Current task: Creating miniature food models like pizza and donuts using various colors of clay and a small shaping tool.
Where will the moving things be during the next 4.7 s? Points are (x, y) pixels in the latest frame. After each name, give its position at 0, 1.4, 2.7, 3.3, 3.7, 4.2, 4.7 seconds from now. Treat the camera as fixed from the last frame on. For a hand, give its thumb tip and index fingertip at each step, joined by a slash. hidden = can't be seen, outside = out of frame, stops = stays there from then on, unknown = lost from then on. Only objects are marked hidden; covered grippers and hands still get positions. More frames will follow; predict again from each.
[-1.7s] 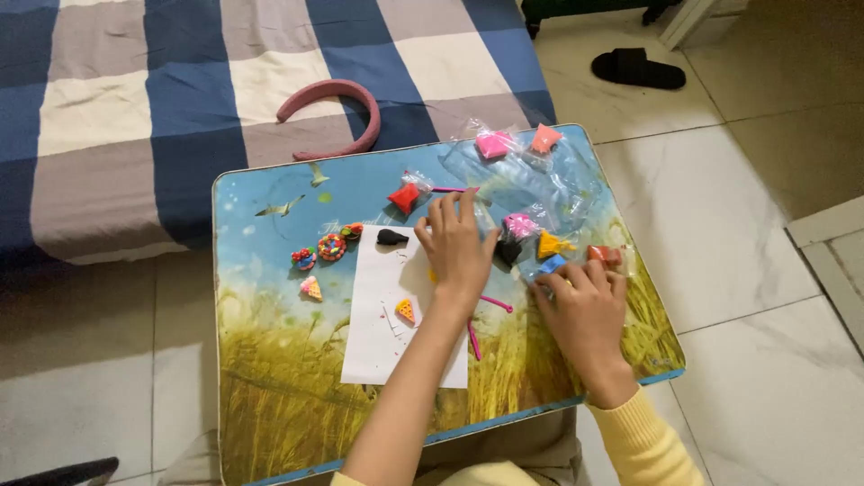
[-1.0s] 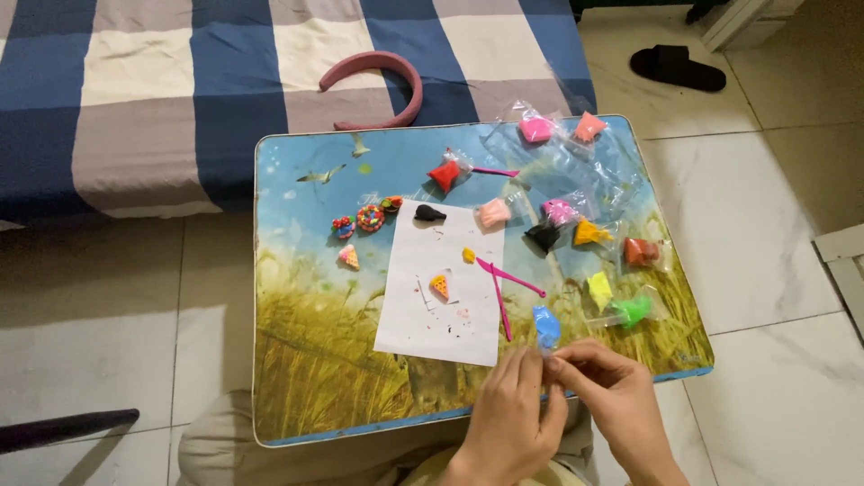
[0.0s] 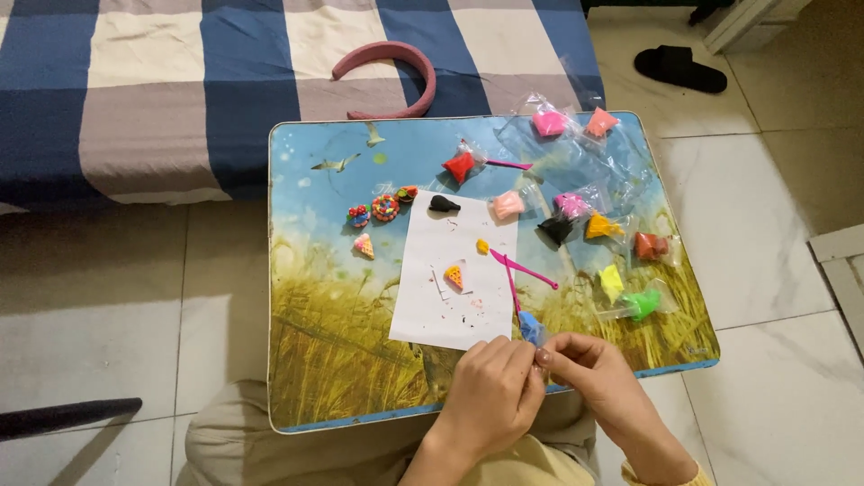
bag of blue clay: (531, 329) (579, 246) stops
bag of green clay: (641, 304) (641, 298) (505, 363) (504, 377) (505, 375) (500, 372) (508, 382)
left hand: (537, 370)/(534, 372) (573, 389)/(572, 386) (543, 375)/(510, 314) (505, 395)/(506, 343) (519, 389)/(509, 343) (523, 381)/(503, 339) (535, 396)/(521, 346)
right hand: (542, 357)/(541, 366) (673, 328)/(683, 311) (529, 371)/(525, 319) (527, 375)/(513, 374) (523, 370)/(514, 366) (533, 357)/(519, 360) (539, 376)/(527, 375)

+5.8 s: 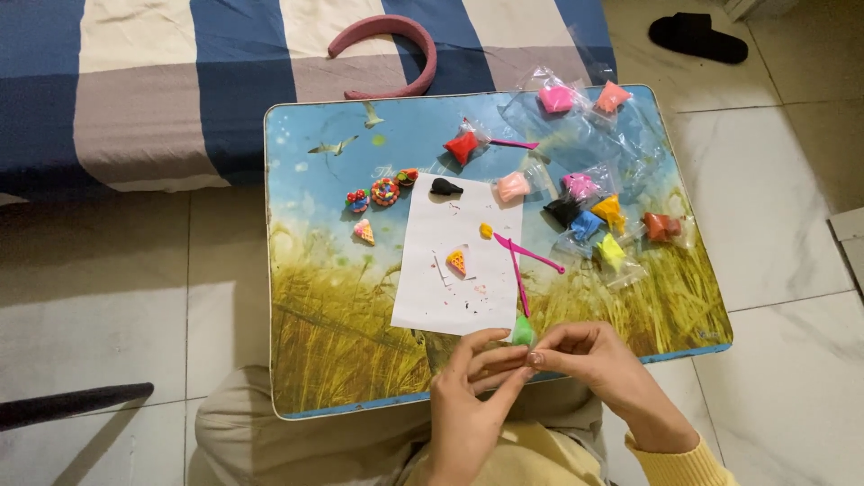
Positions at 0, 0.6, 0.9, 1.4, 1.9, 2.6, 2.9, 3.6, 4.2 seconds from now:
bag of green clay: (521, 333) (501, 333) (500, 323) (522, 332) (515, 342) (514, 344) (513, 345) (500, 336) (511, 338)
left hand: (529, 381)/(507, 335) (521, 371)/(507, 343) (519, 363)/(501, 346) (550, 368)/(531, 305) (546, 360)/(522, 296) (544, 353)/(544, 310) (540, 356)/(514, 298) (536, 349)/(500, 289) (536, 348)/(512, 287)
right hand: (535, 359)/(533, 363) (531, 364)/(528, 363) (537, 354)/(546, 357) (550, 341)/(564, 341) (552, 345)/(544, 324) (541, 348)/(532, 339) (539, 341)/(534, 338) (556, 333)/(559, 280) (539, 350)/(558, 278)

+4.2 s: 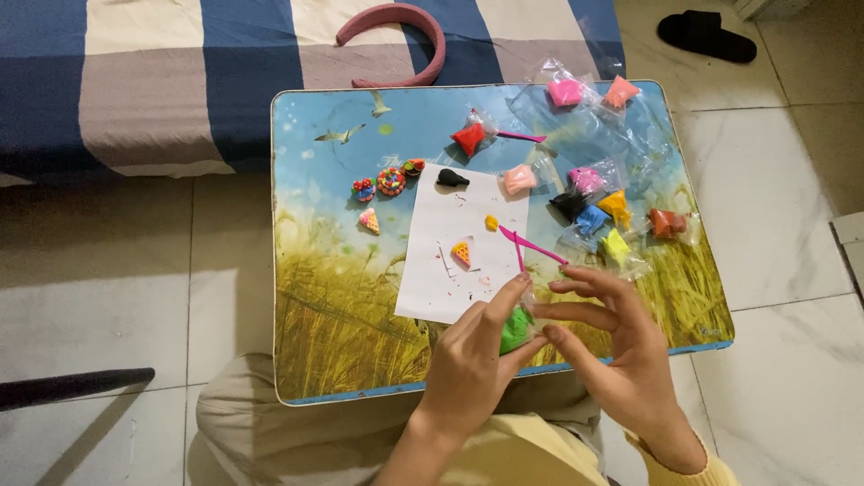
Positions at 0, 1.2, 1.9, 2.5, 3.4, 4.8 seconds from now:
bag of green clay: (517, 329) (584, 338) (606, 296) (587, 306) stops
left hand: (542, 340)/(520, 277) (624, 342)/(581, 277) (616, 305)/(611, 278) (428, 322)/(473, 241) (394, 322)/(440, 254) (341, 364)/(370, 272)
right hand: (545, 341)/(566, 270) (621, 337)/(673, 276) (647, 288)/(667, 262) (537, 430)/(514, 349) (518, 461)/(497, 373) (447, 452)/(442, 388)

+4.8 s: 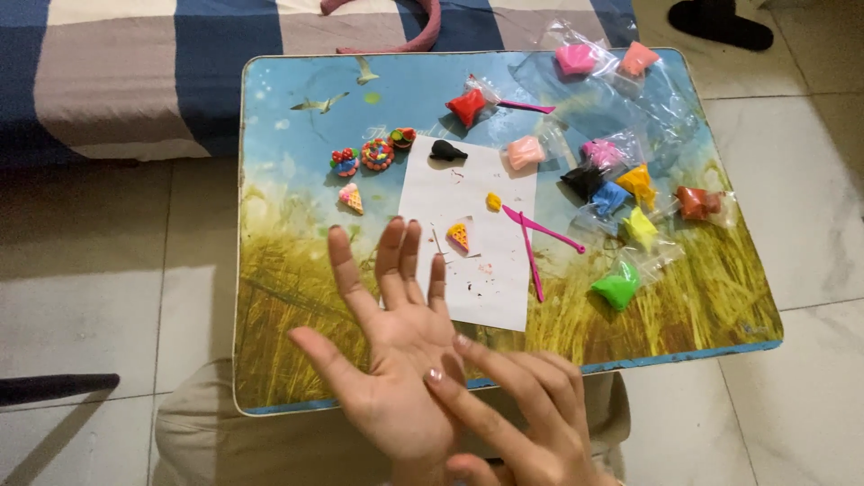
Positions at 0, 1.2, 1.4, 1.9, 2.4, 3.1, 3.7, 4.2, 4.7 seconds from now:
small piece of green clay: hidden (410, 395) (411, 406) (423, 385) (427, 387) hidden hidden hidden hidden
left hand: (300, 343)/(342, 227) (289, 379)/(323, 257) (288, 380)/(325, 254) (295, 377)/(341, 250) (308, 356)/(362, 238) (374, 299)/(456, 226) (459, 331)/(502, 288) (454, 334)/(483, 278) (521, 349)/(481, 270)
right hand: (442, 462)/(436, 379) outside/(419, 395) outside/(421, 404) outside/(423, 400) (459, 423)/(453, 376) (492, 361)/(495, 348) (526, 307)/(542, 311) (520, 380)/(533, 320) (522, 387)/(528, 309)

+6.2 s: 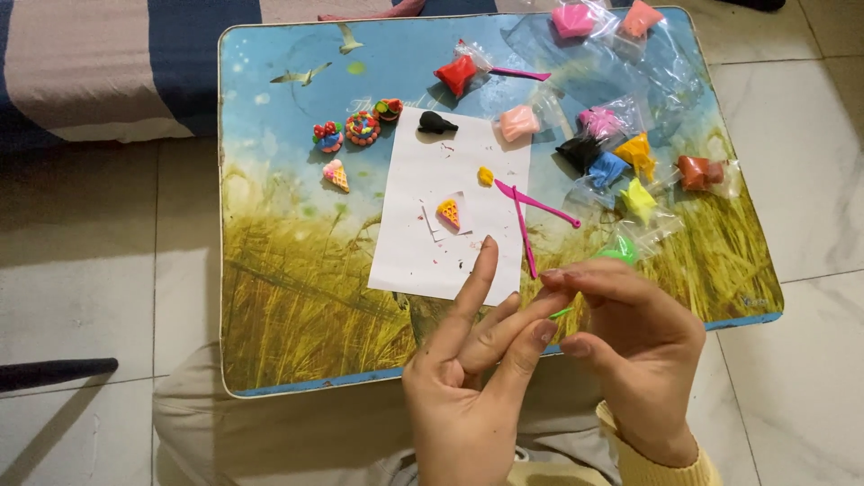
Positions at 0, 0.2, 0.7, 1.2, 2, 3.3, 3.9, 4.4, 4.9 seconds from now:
small piece of green clay: (562, 312) (571, 317) (569, 315) (558, 331) (568, 318) (544, 293) (532, 273) (549, 272) (544, 266)
left hand: (553, 336)/(499, 249) (559, 341)/(499, 250) (529, 331)/(493, 251) (578, 361)/(572, 306) (566, 339)/(565, 307) (546, 313)/(470, 242) (532, 302)/(452, 232) (475, 353)/(446, 241) (474, 354)/(435, 246)
right hand: (567, 335)/(573, 291) (565, 333)/(573, 293) (591, 313)/(575, 279) (570, 320)/(591, 260) (584, 327)/(577, 269) (615, 278)/(583, 265) (649, 299)/(598, 270) (572, 443)/(579, 366) (585, 413)/(556, 344)

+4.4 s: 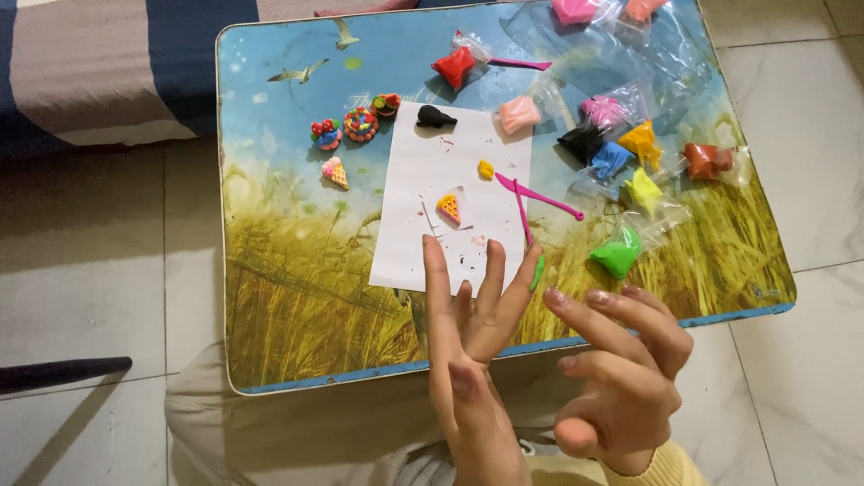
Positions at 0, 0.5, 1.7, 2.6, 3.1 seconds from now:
left hand: (458, 358)/(437, 241) (457, 359)/(426, 247) (479, 333)/(557, 262) (553, 347)/(518, 295) (550, 345)/(513, 281)
right hand: (565, 446)/(574, 366) (577, 416)/(551, 344) (617, 420)/(605, 353) (639, 455)/(614, 362) (519, 363)/(522, 325)

